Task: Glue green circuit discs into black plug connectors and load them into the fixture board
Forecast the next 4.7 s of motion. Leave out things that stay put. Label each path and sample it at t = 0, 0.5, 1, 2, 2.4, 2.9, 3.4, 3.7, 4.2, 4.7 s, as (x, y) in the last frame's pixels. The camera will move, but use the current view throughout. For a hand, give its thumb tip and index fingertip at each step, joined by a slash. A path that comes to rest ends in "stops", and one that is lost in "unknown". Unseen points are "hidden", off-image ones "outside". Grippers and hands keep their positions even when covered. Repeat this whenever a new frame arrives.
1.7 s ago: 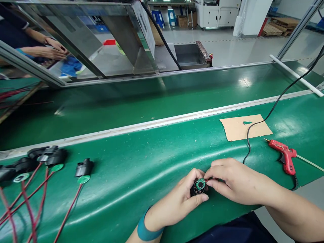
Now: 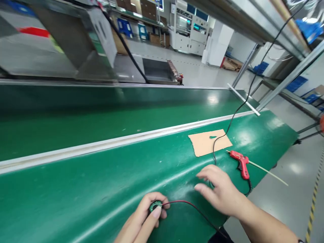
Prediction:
black plug connector with green disc and red wire: (156, 207) (145, 199) (135, 191) (157, 199) (164, 207) (164, 209) stops
red hot glue gun: (241, 161) (244, 159) (257, 143) (206, 169) (200, 189) (192, 193) (191, 193) (192, 191) (192, 193) (190, 194)
right hand: (199, 186)/(200, 181) (239, 167)/(246, 170) (253, 155)/(249, 152) (207, 184)/(201, 181) (204, 201)/(194, 193) (199, 202)/(192, 203) (197, 201)/(192, 204) (198, 200)/(196, 205) (199, 200)/(193, 200) (198, 201)/(192, 201)

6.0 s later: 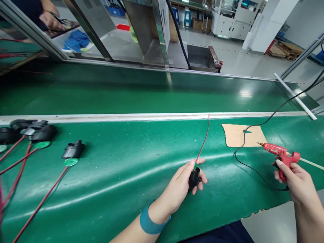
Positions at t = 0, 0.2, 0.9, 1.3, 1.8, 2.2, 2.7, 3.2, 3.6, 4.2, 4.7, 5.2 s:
black plug connector with green disc and red wire: (194, 178) (194, 178) (194, 178) (199, 178) (196, 175) (196, 174) (195, 175) (196, 174) (197, 174) (196, 173) (197, 173) (200, 171)
red hot glue gun: (283, 155) (276, 160) (278, 161) stops
left hand: (195, 158)/(205, 161) (196, 159)/(205, 160) (197, 161)/(201, 164) (201, 166)/(205, 168) (198, 176)/(201, 170) (198, 176)/(202, 170) (196, 174)/(202, 174) (198, 175)/(203, 173) (204, 175)/(200, 171) (196, 170)/(202, 171) (199, 171)/(200, 159) (201, 170)/(206, 165)
right hand: (275, 161)/(275, 165) (281, 163)/(284, 167) (216, 156)/(217, 160) (206, 164)/(198, 165) (209, 174)/(203, 175) (210, 178)/(203, 177) (209, 182)/(201, 182) (219, 184)/(210, 175) (204, 174)/(204, 179) (203, 180)/(200, 168) (204, 178)/(199, 175) (208, 174)/(203, 173)

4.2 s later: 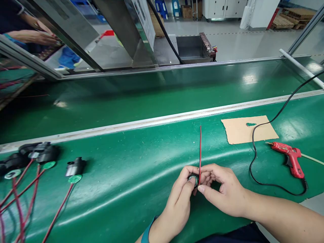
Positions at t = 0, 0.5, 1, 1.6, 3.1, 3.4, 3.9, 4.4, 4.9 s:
black plug connector with green disc and red wire: (193, 181) (194, 180) (197, 178) (198, 181) (194, 177) (199, 176) (194, 177) (197, 175) (199, 178)
left hand: (194, 176)/(201, 177) (197, 177)/(198, 163) (198, 177)/(204, 170) (202, 180)/(206, 171) (171, 167)/(203, 166) (177, 174)/(207, 170) (175, 176)/(202, 168) (199, 181)/(202, 167) (203, 182)/(202, 171)
right hand: (200, 189)/(195, 176) (202, 186)/(196, 183) (205, 181)/(200, 182) (206, 187)/(204, 189) (211, 175)/(208, 173) (200, 185)/(197, 184) (231, 151)/(229, 159) (208, 171)/(207, 165) (212, 166)/(211, 169)

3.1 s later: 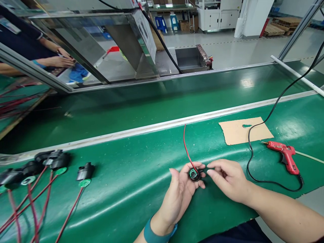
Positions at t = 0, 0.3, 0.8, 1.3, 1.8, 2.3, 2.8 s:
left hand: (173, 165)/(202, 165) (179, 171)/(206, 168) (177, 174)/(202, 167) (199, 179)/(202, 166) (203, 180)/(202, 170) (204, 181)/(202, 174) (205, 181)/(204, 172)
right hand: (210, 172)/(207, 170) (200, 182)/(197, 182) (227, 149)/(225, 157) (207, 169)/(206, 163) (210, 164)/(210, 168) (211, 171)/(210, 178) (213, 159)/(214, 165)

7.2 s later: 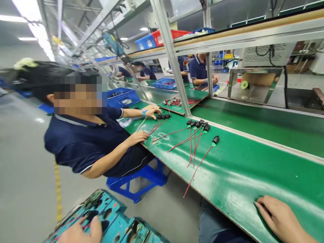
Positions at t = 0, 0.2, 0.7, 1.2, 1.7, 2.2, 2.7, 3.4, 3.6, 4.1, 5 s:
black plug connector with green disc and red wire: (216, 140) (216, 140) (217, 140) (292, 162) (301, 177) (308, 184) (304, 189) (275, 167) (280, 174) (302, 184) (322, 207)
left hand: (101, 217)/(100, 207) (166, 172)/(170, 162) (223, 140)/(222, 137) (300, 168)/(283, 155) (304, 174)/(288, 168) (316, 187)/(302, 182) (308, 183)/(309, 192) (270, 157)/(278, 159) (277, 163)/(282, 166) (298, 173)/(304, 175) (318, 190)/outside
right hand: (257, 206)/(255, 206) (257, 204)/(256, 208) (272, 214)/(270, 219) (307, 183)/(294, 178) (313, 186)/(305, 183) (320, 182)/(306, 178) (308, 183)/(305, 189) outside outside outside outside

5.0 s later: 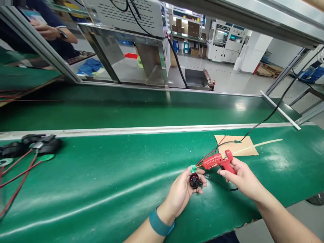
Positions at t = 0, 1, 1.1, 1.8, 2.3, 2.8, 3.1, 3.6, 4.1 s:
red hot glue gun: (220, 161) (215, 163) (216, 163) (217, 163) (217, 163) (216, 166) (217, 167) (217, 169) (231, 160)
left hand: (193, 166)/(204, 173) (192, 166)/(206, 175) (193, 166)/(206, 175) (194, 167)/(205, 177) (194, 167)/(204, 177) (194, 167)/(204, 179) stops
right hand: (219, 171)/(217, 162) (216, 172)/(213, 163) (217, 172)/(213, 164) (220, 171)/(214, 162) (221, 171)/(216, 162) (222, 173)/(226, 177) (223, 174)/(227, 179) (223, 175)/(225, 180) (231, 169)/(229, 164)

